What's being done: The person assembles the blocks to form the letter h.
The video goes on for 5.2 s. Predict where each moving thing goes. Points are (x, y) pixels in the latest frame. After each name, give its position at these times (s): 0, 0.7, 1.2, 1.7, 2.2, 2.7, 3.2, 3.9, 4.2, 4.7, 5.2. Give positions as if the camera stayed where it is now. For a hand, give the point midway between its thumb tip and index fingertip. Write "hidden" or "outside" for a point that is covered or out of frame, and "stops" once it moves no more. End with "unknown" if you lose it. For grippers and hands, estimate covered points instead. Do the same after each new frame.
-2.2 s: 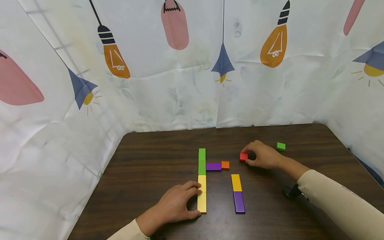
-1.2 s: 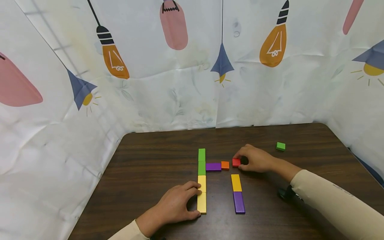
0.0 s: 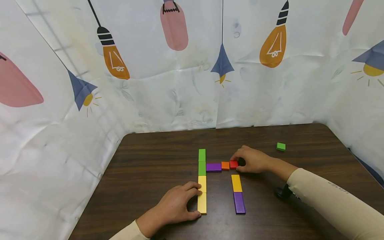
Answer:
small green block: (281, 147) (281, 147) (281, 147) (281, 147) (281, 147) (281, 147) (280, 147) (275, 147) (268, 149) (259, 154) (251, 160)
right hand: (229, 167) (233, 162) (248, 156) (260, 150) (273, 147) (279, 147) (278, 148) (273, 148) (266, 151) (257, 156) (249, 162)

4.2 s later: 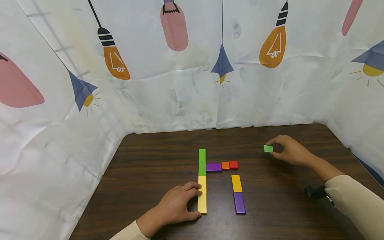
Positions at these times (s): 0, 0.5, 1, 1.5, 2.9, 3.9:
small green block: (268, 149) (259, 154) (251, 160) (244, 166) (236, 170) (235, 171)
right hand: (266, 151) (257, 156) (249, 162) (241, 168) (232, 173) (231, 174)

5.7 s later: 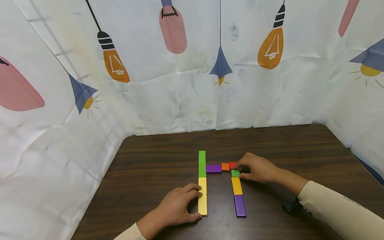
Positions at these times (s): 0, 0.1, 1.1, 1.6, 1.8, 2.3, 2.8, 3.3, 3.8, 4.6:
right hand: (233, 175) (233, 175) (233, 201) (233, 203) (233, 203) (234, 209) (234, 207) (235, 205) (241, 192) (231, 171)

